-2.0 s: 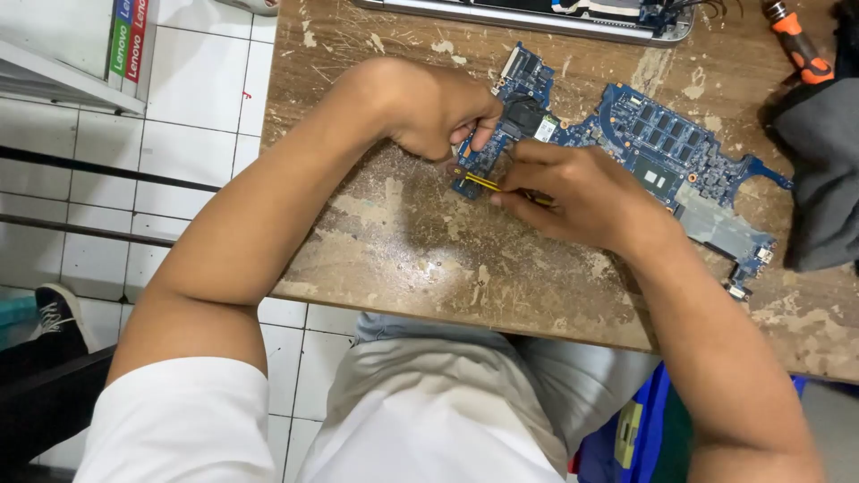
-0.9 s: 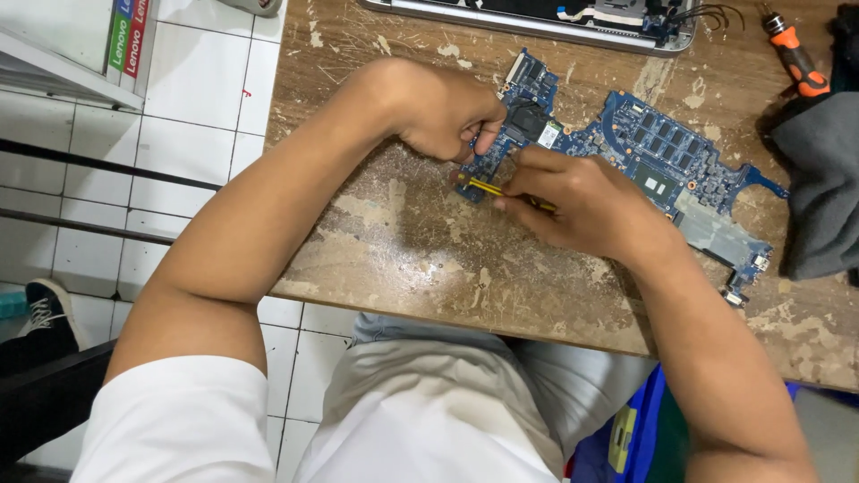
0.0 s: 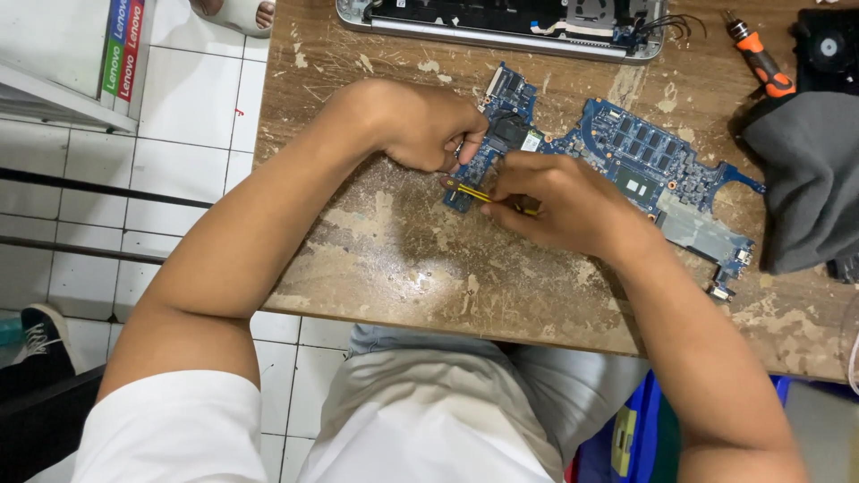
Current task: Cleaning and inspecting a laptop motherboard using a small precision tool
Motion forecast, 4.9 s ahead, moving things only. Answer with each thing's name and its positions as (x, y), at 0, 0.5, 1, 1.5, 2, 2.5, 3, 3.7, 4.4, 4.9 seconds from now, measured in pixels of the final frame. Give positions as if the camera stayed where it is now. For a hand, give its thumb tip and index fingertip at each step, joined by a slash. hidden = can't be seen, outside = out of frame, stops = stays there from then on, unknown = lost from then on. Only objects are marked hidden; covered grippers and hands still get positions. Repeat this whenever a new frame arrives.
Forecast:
yellow toothbrush: (517, 208) (533, 231) (525, 228) (536, 221) (533, 199) (535, 195) (536, 205) (533, 197) (541, 165) (551, 156)
left hand: (421, 150)/(454, 171) (435, 162)/(454, 169) (445, 169)/(450, 165) (444, 169)/(450, 164) (439, 170)/(447, 169) (436, 165)/(447, 169) (439, 171)/(445, 168) (445, 168)/(451, 163) (442, 169)/(448, 161) (452, 154)/(456, 148)
right hand: (488, 214)/(491, 211) (507, 235)/(538, 234) (509, 226)/(506, 232) (520, 219)/(519, 220) (527, 206)/(523, 203) (526, 202)/(521, 193) (523, 211)/(518, 209) (520, 203)/(509, 193) (526, 170)/(539, 163) (544, 164)/(550, 154)

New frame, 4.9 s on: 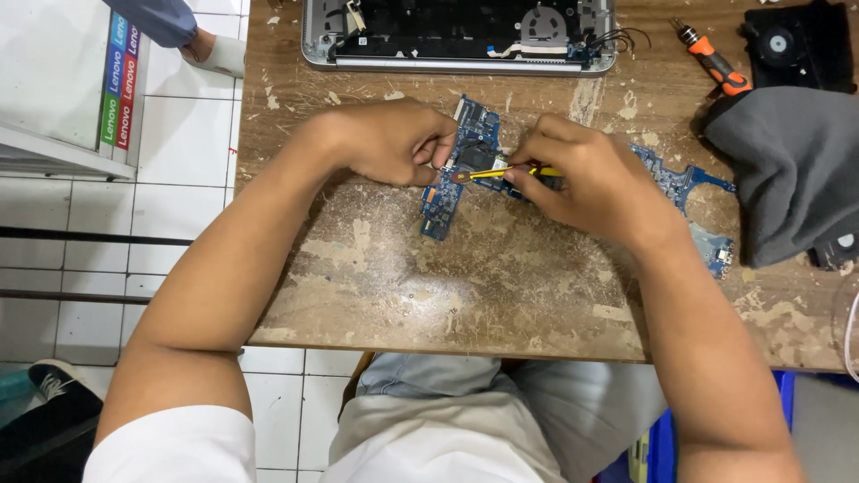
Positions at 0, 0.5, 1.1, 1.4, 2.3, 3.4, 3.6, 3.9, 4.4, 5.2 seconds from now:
yellow toothbrush: (521, 172) (523, 169) (523, 178) (509, 189) (515, 207) (519, 219) (520, 211) (522, 198) (540, 183) (510, 198)
left hand: (427, 177)/(430, 171) (434, 175)/(433, 169) (423, 191)/(437, 172) (419, 197)/(439, 170) (415, 195)/(439, 170) (419, 197)/(440, 173) (419, 197)/(440, 173) (420, 196)/(441, 172) (482, 135)/(478, 105) (482, 173)/(486, 123)
right hand: (514, 180)/(520, 170) (522, 179)/(521, 166) (526, 182)/(521, 174) (508, 195)/(504, 190) (525, 216)/(513, 213) (522, 227)/(516, 228) (523, 220)/(518, 221) (528, 206)/(519, 196) (546, 191)/(539, 178) (507, 203)/(499, 194)

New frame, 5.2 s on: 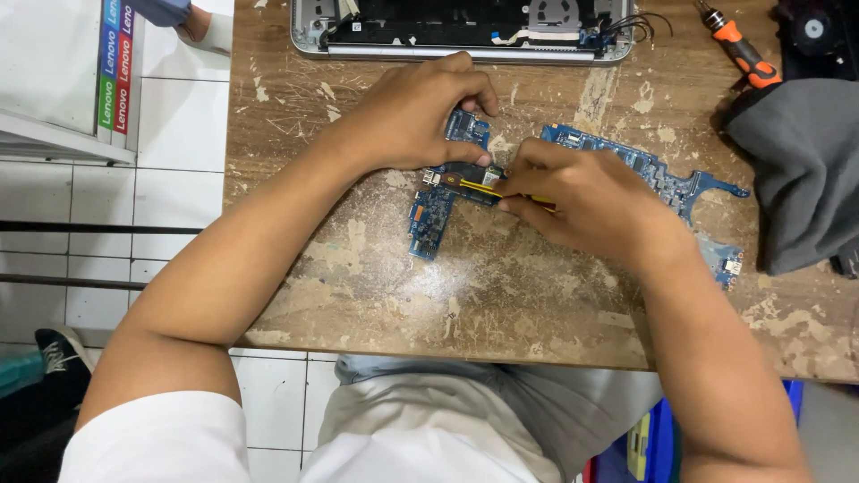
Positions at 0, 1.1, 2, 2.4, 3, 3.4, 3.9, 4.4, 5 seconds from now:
blue laptop motherboard: (568, 185) (572, 194) (573, 200) (572, 200) (559, 196) (539, 190) (526, 184) (509, 177) (508, 179)
yellow toothbrush: (513, 197) (538, 188) (548, 192) (554, 192) (575, 168) (585, 169) (591, 175) (602, 179) (583, 200)
left hand: (484, 170)/(489, 116) (470, 200)/(489, 126) (470, 195)/(488, 131) (470, 195)/(486, 133) (453, 198)/(468, 132) (479, 241)/(520, 120) (484, 232)/(537, 124) (498, 228)/(541, 126) (504, 227)/(543, 148)
right hand: (509, 203)/(501, 193) (542, 196)/(533, 191) (550, 197)/(534, 192) (554, 198)/(540, 189) (580, 174)/(569, 168) (597, 185)/(592, 173) (607, 187)/(613, 184) (615, 191)/(630, 186) (587, 208)/(600, 215)

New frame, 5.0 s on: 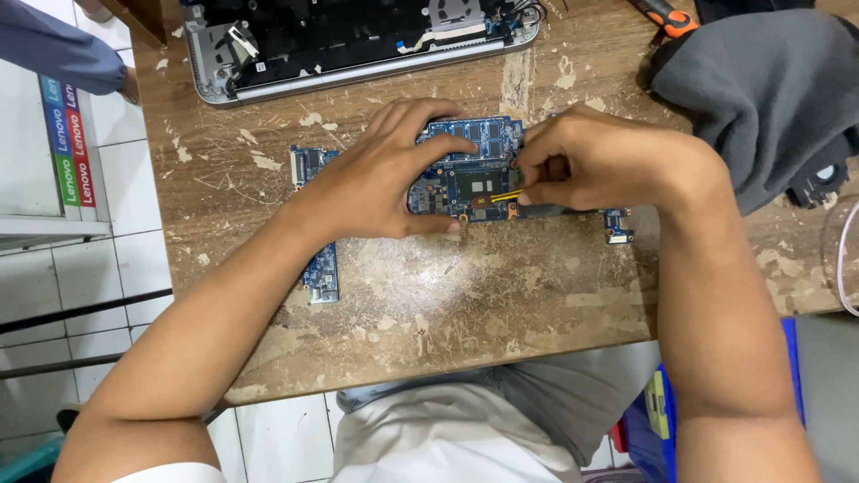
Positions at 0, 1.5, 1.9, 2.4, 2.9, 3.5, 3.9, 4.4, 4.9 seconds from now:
yellow toothbrush: (528, 190) (520, 192) (522, 191) (520, 189) (532, 187) (528, 189) (549, 188) (530, 188) (549, 190)
left hand: (455, 235)/(473, 149) (479, 225)/(489, 154) (476, 226)/(489, 154) (475, 225)/(480, 165) (473, 227)/(481, 166) (478, 227)/(488, 163) stops
right hand: (533, 197)/(547, 202) (512, 201)/(528, 206) (514, 202)/(525, 202) (522, 198)/(524, 202) (533, 196)/(545, 196) (524, 197)/(529, 201) (550, 196)/(562, 203) (533, 192)/(536, 199) (552, 196)/(558, 199)

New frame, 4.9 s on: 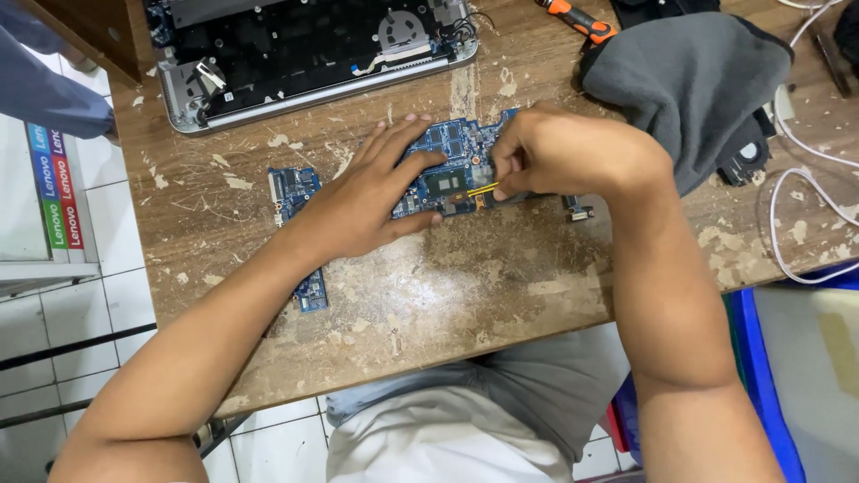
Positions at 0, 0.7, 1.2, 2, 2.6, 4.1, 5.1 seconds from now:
yellow toothbrush: (503, 185) (499, 183) (513, 181) (507, 193) (530, 221) (512, 198) (481, 175)
right hand: (507, 191)/(512, 192) (501, 191)/(507, 193) (512, 194)/(528, 193) (506, 204)/(529, 199) (498, 227)/(525, 214) (502, 210)/(526, 201) (475, 185)/(492, 188)

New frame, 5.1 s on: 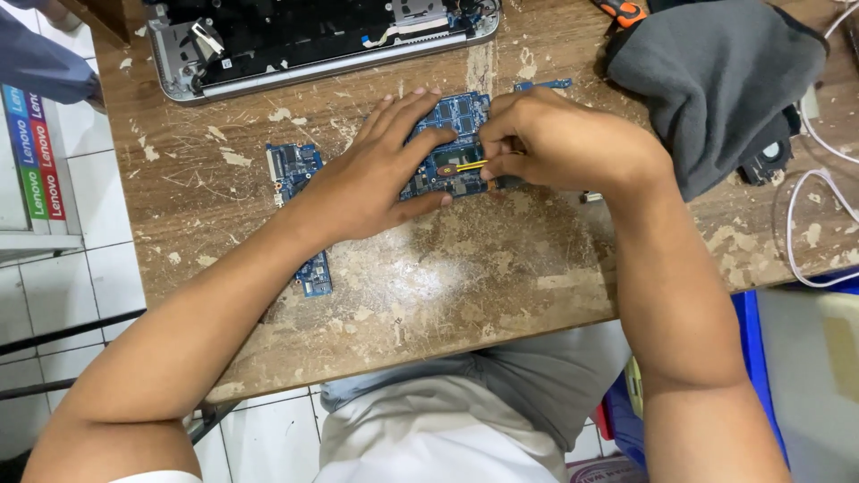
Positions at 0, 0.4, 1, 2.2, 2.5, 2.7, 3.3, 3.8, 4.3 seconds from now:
blue laptop motherboard: (424, 165) (423, 164) (423, 164) (419, 170) (415, 182) stops
yellow toothbrush: (495, 161) (504, 157) (496, 159) (489, 140) (493, 152) (496, 154) (469, 163) (471, 164) (488, 176)
left hand: (448, 206)/(455, 136) (448, 204)/(456, 139) (449, 206)/(455, 138) (441, 214)/(448, 135) (438, 229)/(448, 135) stops
right hand: (489, 172)/(506, 176) (502, 168)/(527, 163) (488, 174)/(514, 175) (480, 147)/(497, 135) (484, 159)/(521, 150) (488, 163)/(523, 154) (450, 175)/(481, 171) (456, 175)/(487, 172) (482, 185)/(511, 179)

